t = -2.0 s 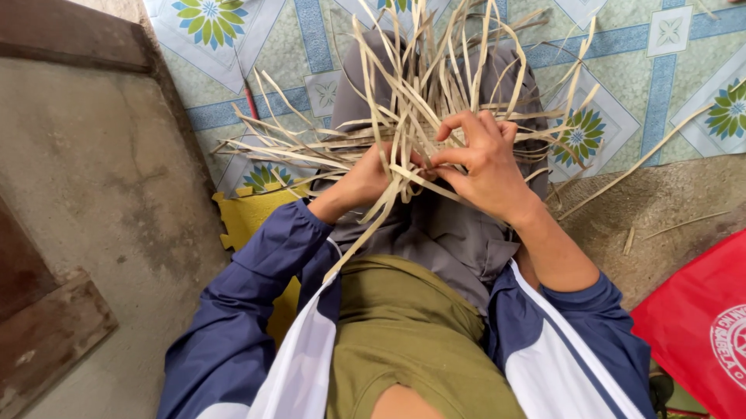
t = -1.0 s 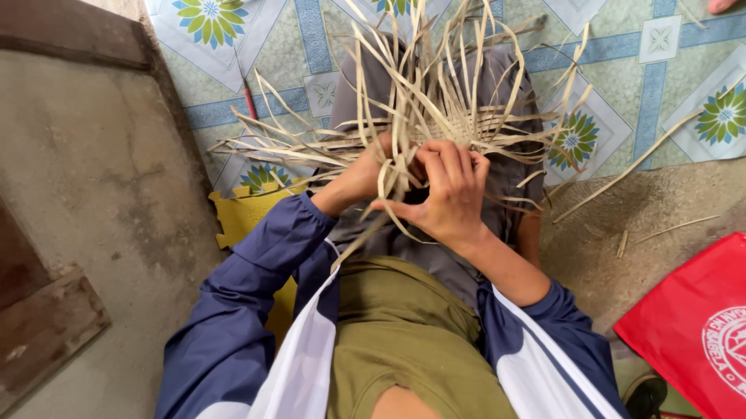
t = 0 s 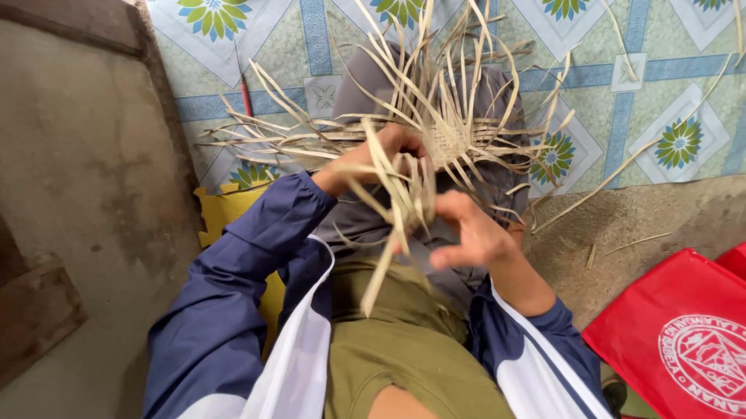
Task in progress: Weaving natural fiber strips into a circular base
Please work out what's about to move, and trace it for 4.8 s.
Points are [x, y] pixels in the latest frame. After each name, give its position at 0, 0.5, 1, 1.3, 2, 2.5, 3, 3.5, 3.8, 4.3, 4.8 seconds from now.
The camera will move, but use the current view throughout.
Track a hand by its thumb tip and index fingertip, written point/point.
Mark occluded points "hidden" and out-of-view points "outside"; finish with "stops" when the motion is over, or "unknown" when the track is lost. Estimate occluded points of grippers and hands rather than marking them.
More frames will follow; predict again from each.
partly woven fiber strip base: [434, 142] [434, 142] [429, 149] [423, 156] [413, 150] [417, 145] [435, 147] [430, 149] [423, 153] stops
left hand: [426, 173]/[425, 174] [424, 165]/[421, 167] [428, 144]/[419, 157] [414, 148]/[423, 149] [399, 55]/[397, 78] [413, 70]/[406, 89] [435, 155]/[426, 148] [418, 144]/[405, 127] [344, 139]/[341, 136] [362, 199]/[355, 193] [366, 202]/[364, 201]
right hand: [429, 273]/[397, 236] [520, 319]/[476, 310] [499, 205]/[504, 175] [469, 109]/[426, 43] [446, 164]/[446, 133] [438, 172]/[450, 136] [461, 178]/[485, 144] [460, 176]/[454, 182] [451, 180]/[444, 190] [438, 183]/[438, 188] [434, 186]/[429, 184]

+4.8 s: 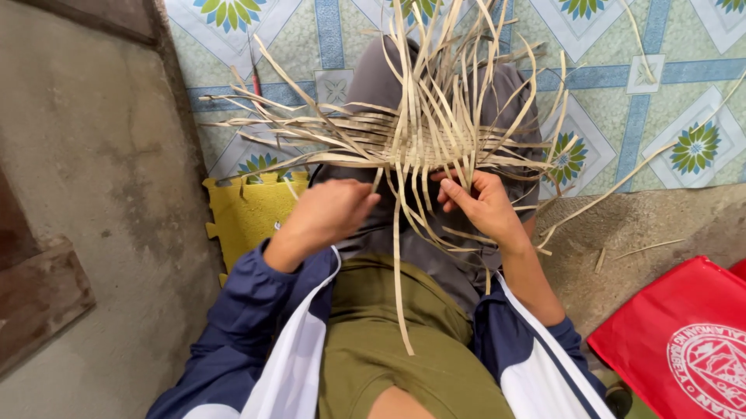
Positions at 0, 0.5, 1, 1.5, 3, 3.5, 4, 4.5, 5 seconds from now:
partly woven fiber strip base: [429, 145] [431, 142] [431, 141] [430, 146] [437, 141] [441, 145] [446, 141] stops
left hand: [374, 195]/[372, 194] [380, 163]/[386, 157] [383, 159]/[389, 156] [385, 163]/[384, 162] [414, 144]/[398, 142] [433, 144]/[412, 150] [441, 144]/[424, 147] [448, 148]/[435, 145] [444, 157]/[435, 146]
right hand: [443, 182]/[438, 180] [443, 182]/[437, 176] [459, 171]/[440, 174] [450, 176]/[436, 176] [494, 194]/[469, 191] [500, 268]/[492, 259] [517, 188]/[526, 175] [480, 165]/[484, 159] [453, 176]/[461, 176]

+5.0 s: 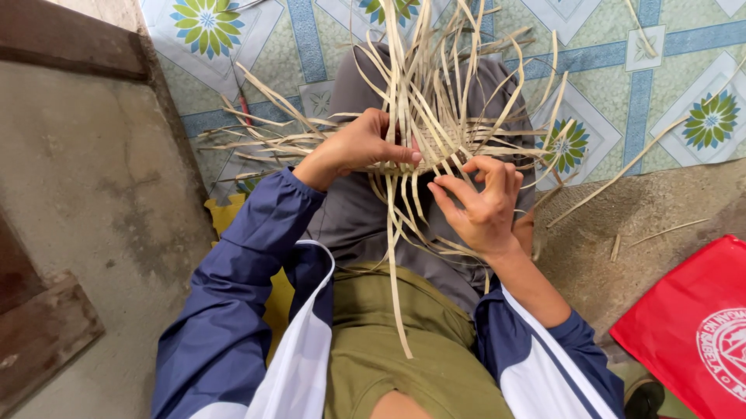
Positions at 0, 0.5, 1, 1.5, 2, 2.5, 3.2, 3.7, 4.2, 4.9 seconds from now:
partly woven fiber strip base: [429, 144] [428, 143] [425, 143] [424, 142] [419, 143] [418, 145] [424, 148] [434, 148] [436, 147] [414, 143]
left hand: [425, 161]/[416, 150] [426, 161]/[416, 149] [413, 150]/[399, 138] [427, 178]/[417, 184] [410, 184]/[412, 189] [388, 167]/[386, 159] [419, 164]/[424, 156] [414, 175]/[420, 160] [410, 152]/[417, 134] [373, 172]/[356, 163]
right hand: [434, 179]/[442, 179] [429, 185]/[430, 177] [439, 188]/[442, 182] [446, 200]/[451, 195] [457, 166]/[459, 149] [428, 156]/[431, 138] [467, 242]/[463, 239] [542, 221]/[533, 210] [421, 166]/[438, 156] [419, 171]/[422, 163]

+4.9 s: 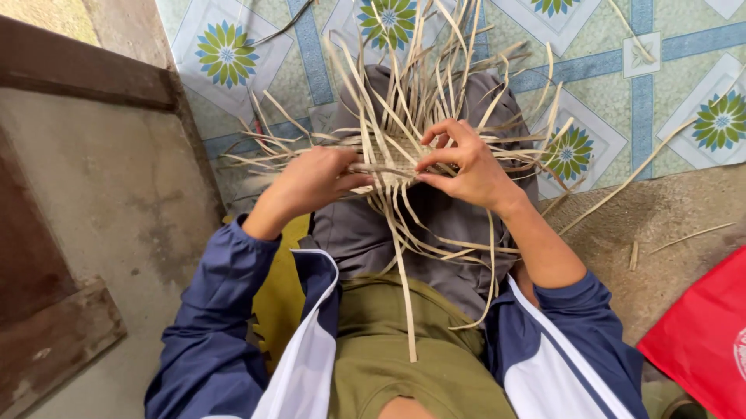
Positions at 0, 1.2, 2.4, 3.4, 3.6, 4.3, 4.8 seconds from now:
partly woven fiber strip base: [410, 151] [408, 160] [408, 163] [401, 163] stops
left hand: [371, 178]/[357, 172] [401, 167]/[387, 177] [382, 189]/[381, 185] stops
right hand: [418, 178]/[419, 170] [413, 193]/[432, 146] [411, 193]/[414, 160] [418, 193]/[415, 155] [417, 192]/[414, 153] [403, 183]/[407, 173] [405, 183]/[406, 173]

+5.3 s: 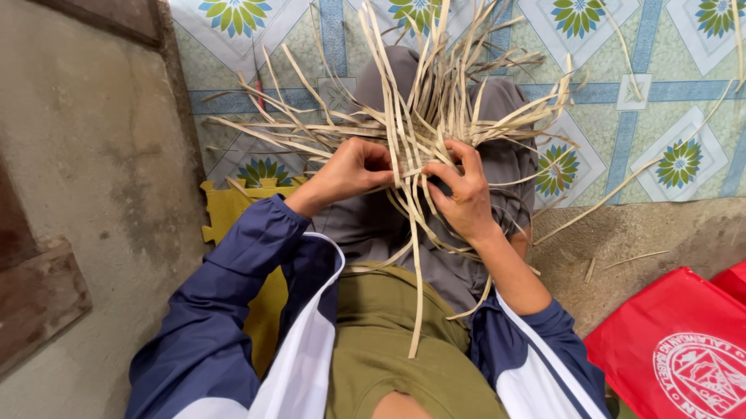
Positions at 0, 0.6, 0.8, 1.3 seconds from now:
left hand: [396, 181]/[394, 177] [401, 182]/[398, 167] [416, 180]/[407, 159] [410, 178]/[402, 158]
right hand: [422, 180]/[427, 170] [391, 178]/[409, 174] [388, 206]/[392, 209] [416, 190]/[413, 178]

